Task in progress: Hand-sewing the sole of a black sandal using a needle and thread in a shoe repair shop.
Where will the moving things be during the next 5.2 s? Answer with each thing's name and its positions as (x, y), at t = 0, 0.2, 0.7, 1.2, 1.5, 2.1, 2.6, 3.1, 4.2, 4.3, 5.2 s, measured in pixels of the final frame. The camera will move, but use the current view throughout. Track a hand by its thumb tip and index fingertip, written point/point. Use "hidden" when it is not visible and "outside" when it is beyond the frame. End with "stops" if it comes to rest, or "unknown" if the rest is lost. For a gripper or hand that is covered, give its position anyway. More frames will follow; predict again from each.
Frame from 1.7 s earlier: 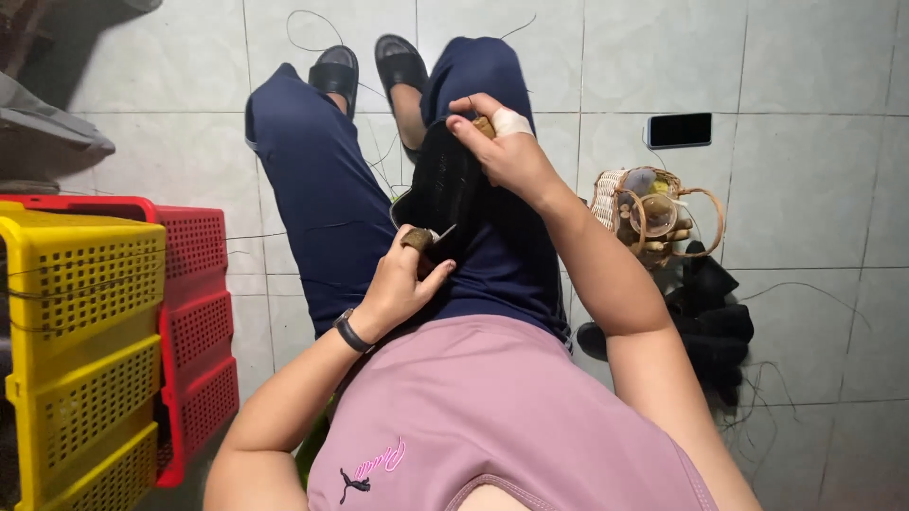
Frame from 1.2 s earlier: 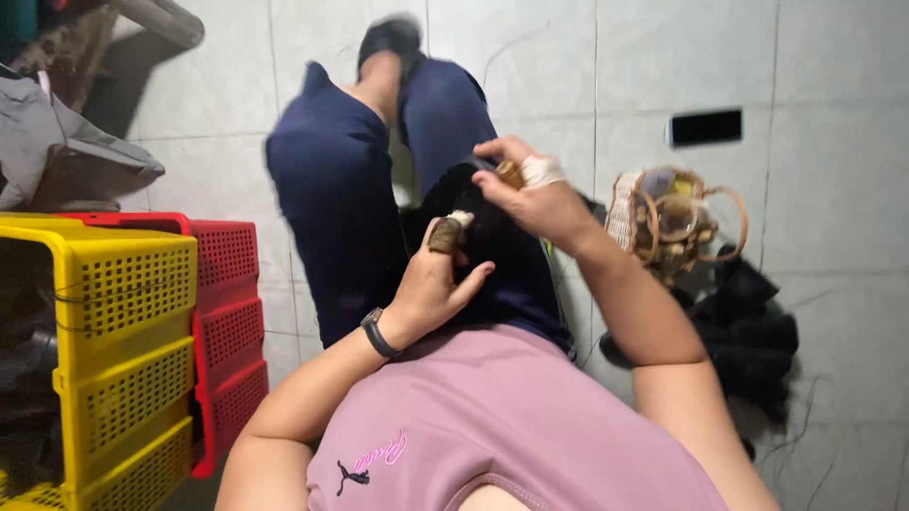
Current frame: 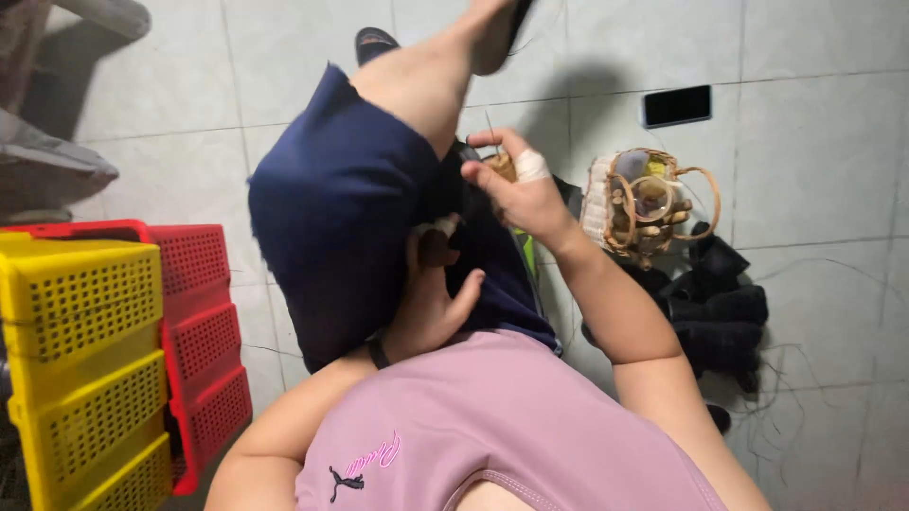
black sandal: (452, 199) (444, 186) (439, 167) (462, 150) (440, 148) (422, 160) (412, 152) (431, 146) (445, 142) stops
wooden-handled sewing awl: (498, 165) (495, 219) (489, 168) (520, 191) (502, 239) (488, 208) (475, 180) (484, 169) (474, 184) (463, 180) hidden
black thread: hidden hidden hidden hidden hidden (359, 199) (276, 151) (276, 151) (291, 159) (288, 160) (356, 185)
left hand: (487, 273)/(467, 231) (456, 257)/(442, 210) (464, 247)/(461, 222) (439, 230)/(430, 177) (459, 232)/(436, 216) (230, 225)/(210, 156) (425, 216)/(388, 95) (419, 203)/(402, 91) (422, 197)/(403, 207) (410, 196)/(400, 205) (410, 168)/(415, 175)
right hand: (466, 167)/(471, 140) (463, 217)/(466, 195) (446, 165)/(460, 105) (467, 198)/(489, 139) (463, 239)/(458, 236) (499, 214)/(477, 186) (466, 180)/(440, 170) (485, 172)/(448, 157) (458, 196)/(470, 164) (459, 188)/(458, 163) (574, 226)/(528, 187)

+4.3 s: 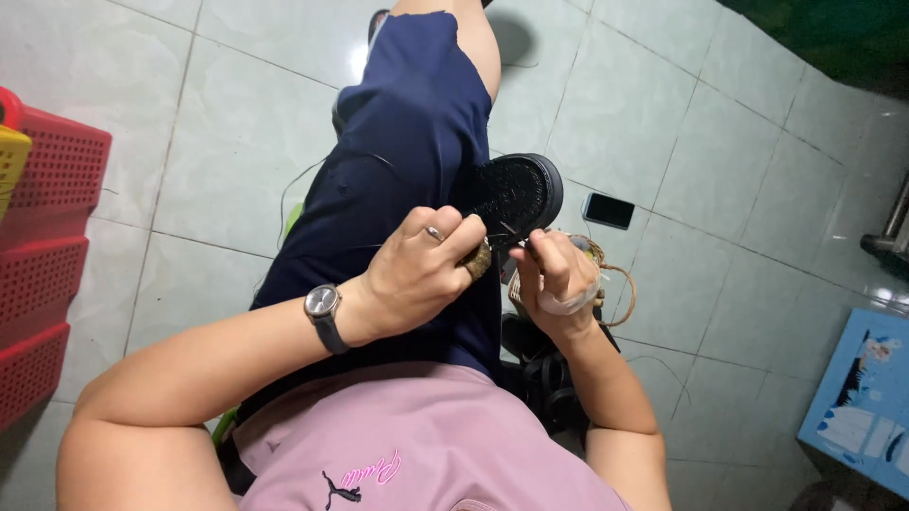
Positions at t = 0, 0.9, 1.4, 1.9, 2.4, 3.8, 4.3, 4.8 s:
black sandal: (511, 199) (520, 204) (508, 211) (494, 217) (512, 208) (504, 213) (518, 210) (519, 209)
wooden-handled sewing awl: (527, 247) hidden hidden hidden (539, 245) hidden (563, 253) (563, 266)
black thread: (372, 159) (443, 219) (481, 251) hidden hidden (391, 211) (392, 174) (392, 174)
left hand: (477, 244)/(465, 250) (495, 221)/(492, 227) (487, 270)/(471, 259) (355, 160)/(321, 141) (496, 258)/(462, 253) (104, 53)/(48, 88) (476, 244)/(545, 158) (482, 251)/(546, 158)
right hand: (515, 250)/(534, 232) (602, 321)/(581, 276) (506, 294)/(495, 281) (745, 297)/(737, 301) (529, 259)/(559, 223) (561, 272)/(554, 256) (568, 254)/(536, 228) (563, 260)/(538, 241)

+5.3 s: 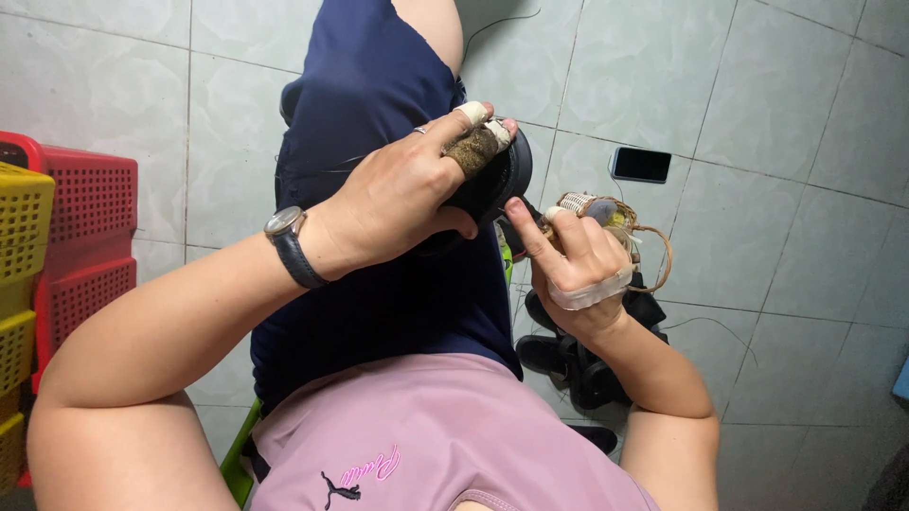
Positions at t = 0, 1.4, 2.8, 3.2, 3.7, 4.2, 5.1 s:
black sandal: (493, 187) (489, 178) (460, 191) (472, 173) (476, 182) (469, 191) (491, 188)
wooden-handled sewing awl: (547, 230) hidden (849, 208) (512, 224) (514, 218) hidden hidden
black thread: hidden (351, 185) hidden hidden hidden (378, 181) (337, 103)
left hand: (465, 235)/(509, 123) (486, 229)/(482, 218) (380, 179)/(418, 146) (460, 241)/(494, 244) (474, 235)/(422, 197) (51, 46)/(64, 79) (466, 229)/(508, 130)
right hand: (555, 230)/(513, 203) (529, 238)/(513, 216) (841, 176)/(853, 159) (520, 216)/(517, 186) (504, 206)/(514, 169) (554, 247)/(534, 221) (564, 230)/(514, 195)

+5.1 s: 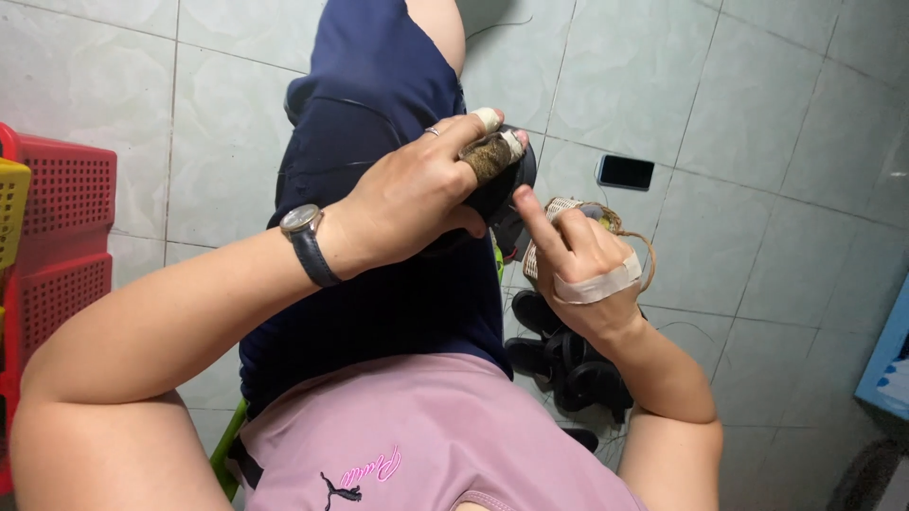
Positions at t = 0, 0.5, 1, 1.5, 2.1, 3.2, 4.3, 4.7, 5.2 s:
black sandal: (497, 192) (506, 177) (490, 180) (496, 183) (491, 185) (446, 159) (407, 131) (422, 156) (422, 180)
wooden-handled sewing awl: hidden (530, 216) (521, 225) (514, 221) (554, 242) hidden (483, 133) (490, 135) (482, 139)
black thread: (348, 102) (333, 159) (316, 224) hidden hidden hidden (395, 114) hidden hidden
left hand: (470, 231)/(517, 135) (484, 202)/(509, 159) (486, 300)/(442, 284) (473, 218)/(481, 215) (475, 222)/(477, 196) (476, 208)/(452, 108) (402, 148)/(398, 42) (434, 163)/(437, 87) (444, 191)/(439, 112)
right hand: (566, 234)/(520, 199) (521, 218)/(529, 194) (509, 228)/(522, 201) (505, 230)/(515, 205) (539, 245)/(521, 220) (492, 199)/(473, 170) (493, 142)/(446, 115) (496, 155)/(451, 125) (497, 178)/(444, 144)

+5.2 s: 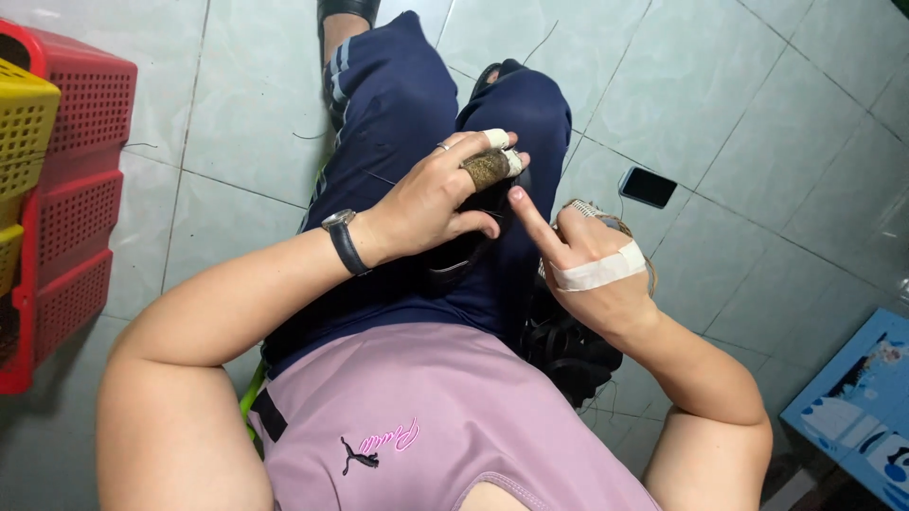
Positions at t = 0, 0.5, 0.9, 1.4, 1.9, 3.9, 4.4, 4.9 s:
black sandal: (483, 220) (472, 199) (503, 165) (495, 158) (493, 155) (473, 176) (463, 176) (466, 172)
wooden-handled sewing awl: (548, 193) (539, 191) (532, 190) (517, 184) hidden (567, 192) (518, 194) (541, 183)
black thread: hidden hidden hidden hidden hidden (475, 164) (461, 131) (472, 166)
left hand: (504, 241)/(517, 164) (494, 210)/(504, 131) (488, 190)/(472, 180) (480, 200)/(449, 177) (467, 158)/(489, 163) (455, 178)/(430, 153) outside (272, 42)/(243, 38)
right hand: (554, 236)/(515, 197) (522, 193)/(503, 162) (527, 198)/(530, 171) (520, 196)/(517, 165) (518, 192)/(514, 164) (545, 208)/(566, 137) (510, 159)/(500, 134) (539, 193)/(518, 152)

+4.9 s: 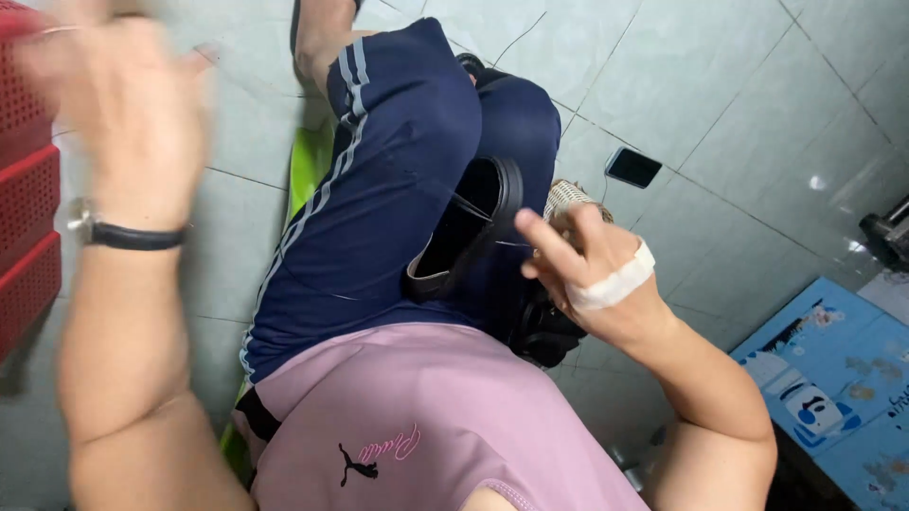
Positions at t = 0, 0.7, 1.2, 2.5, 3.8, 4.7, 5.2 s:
wooden-handled sewing awl: (547, 247) (548, 228) hidden hidden (571, 243) (590, 237) (563, 227)
left hand: (242, 66)/(206, 60) (485, 251)/(507, 158) (494, 258)/(513, 159) (473, 228)/(436, 229) (450, 223)/(426, 202) (362, 130)/(333, 101) (481, 264)/(500, 154)
right hand: (542, 248)/(527, 222) (561, 236)/(524, 207) (528, 229)/(526, 209) (509, 261)/(498, 256) (531, 248)/(547, 191) (560, 245)/(547, 223) (567, 233)/(523, 203)

